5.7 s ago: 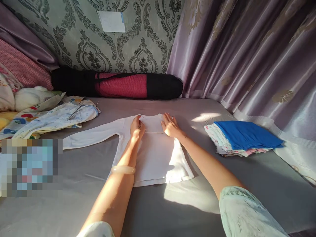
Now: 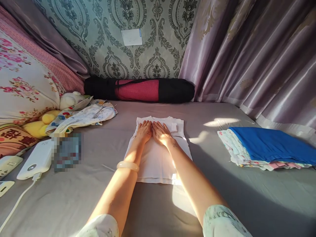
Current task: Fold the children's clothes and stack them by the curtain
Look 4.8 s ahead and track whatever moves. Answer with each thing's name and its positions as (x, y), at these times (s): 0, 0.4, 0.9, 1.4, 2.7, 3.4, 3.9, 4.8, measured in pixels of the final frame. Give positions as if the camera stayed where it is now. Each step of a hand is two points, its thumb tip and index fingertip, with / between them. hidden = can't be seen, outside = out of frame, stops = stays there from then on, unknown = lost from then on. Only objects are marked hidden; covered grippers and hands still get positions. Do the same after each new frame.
left hand: (150, 127)/(151, 122) (151, 125)/(145, 121) (151, 126)/(144, 121) (145, 145)/(143, 134) (81, 156)/(73, 153) (137, 174)/(142, 159) (135, 183)/(139, 173) (123, 170)/(135, 169)
right hand: (153, 130)/(150, 124) (160, 128)/(161, 122) (167, 127)/(171, 122) (165, 138)/(165, 130) (170, 179)/(165, 164) (172, 183)/(162, 171) (184, 185)/(171, 180) (194, 175)/(181, 170)

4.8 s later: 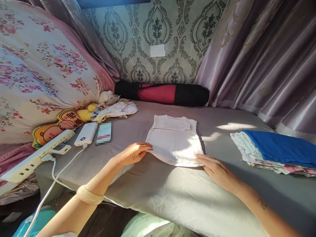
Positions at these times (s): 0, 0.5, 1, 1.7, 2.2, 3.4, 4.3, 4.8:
white long-sleeved child's shirt: (174, 140) (174, 139) (174, 137) (174, 130) stops
left hand: (145, 150)/(154, 152) (143, 148)/(151, 148) (147, 142)/(150, 143) (153, 120)/(154, 122) (157, 115)/(156, 116) (173, 125)/(172, 121) (163, 123)/(159, 119) (167, 123)/(163, 118)
right hand: (205, 165)/(193, 161) (212, 162)/(195, 155) (210, 158)/(197, 155) (199, 126)/(197, 128) (198, 122)/(197, 123) (174, 126)/(173, 121) (186, 127)/(190, 123) (184, 125)/(188, 120)

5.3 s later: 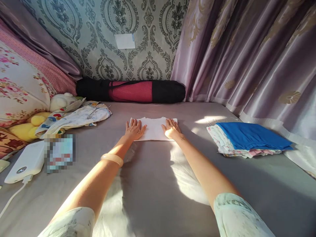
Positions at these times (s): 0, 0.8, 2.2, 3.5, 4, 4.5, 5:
left hand: (145, 126)/(141, 122) (151, 128)/(149, 122) (131, 125)/(134, 120) (127, 121)/(131, 118) (133, 128)/(138, 122) (142, 129)/(141, 123) (142, 130)/(142, 122)
right hand: (163, 126)/(167, 120) (156, 126)/(158, 121) (141, 125)/(143, 119) (135, 121)/(135, 117) (139, 129)/(140, 122) (145, 128)/(145, 122) (149, 126)/(151, 120)

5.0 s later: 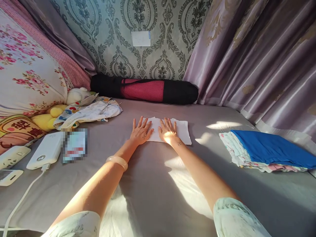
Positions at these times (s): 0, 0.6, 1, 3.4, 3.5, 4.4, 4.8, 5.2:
white long-sleeved child's shirt: (162, 130) (162, 130) (162, 130) (163, 128) (164, 123) (164, 136) stops
left hand: (152, 130)/(152, 122) (152, 129)/(150, 121) (153, 130)/(151, 123) (147, 115)/(147, 114) (146, 110)/(147, 108) (137, 145)/(146, 145) (156, 132)/(158, 129) (161, 130)/(160, 125)
right hand: (159, 127)/(161, 120) (164, 127)/(165, 121) (167, 128)/(168, 122) (184, 119)/(182, 117) (186, 114)/(184, 112) (195, 149)/(183, 147) (174, 134)/(169, 131) (163, 132)/(160, 126)

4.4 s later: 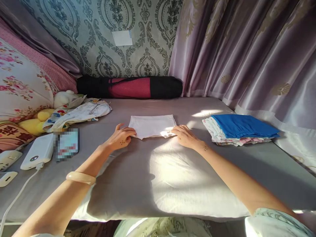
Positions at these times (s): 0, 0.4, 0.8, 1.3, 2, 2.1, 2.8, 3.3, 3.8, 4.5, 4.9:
left hand: (128, 137)/(136, 137) (145, 124)/(147, 121) (150, 122)/(150, 118) (142, 122)/(139, 118) (137, 124)/(136, 120) (137, 124)/(136, 120) (140, 127)/(141, 122) (136, 125)/(139, 121) (129, 123)/(133, 119) (126, 121)/(130, 118) (124, 120)/(129, 117)
right hand: (181, 134)/(170, 134) (162, 124)/(157, 123) (152, 124)/(149, 119) (164, 122)/(165, 117) (164, 121)/(166, 117) (165, 121)/(166, 117) (156, 123)/(158, 118) (146, 123)/(149, 118) (138, 123)/(141, 118) (132, 125)/(135, 119) (129, 122)/(130, 117)

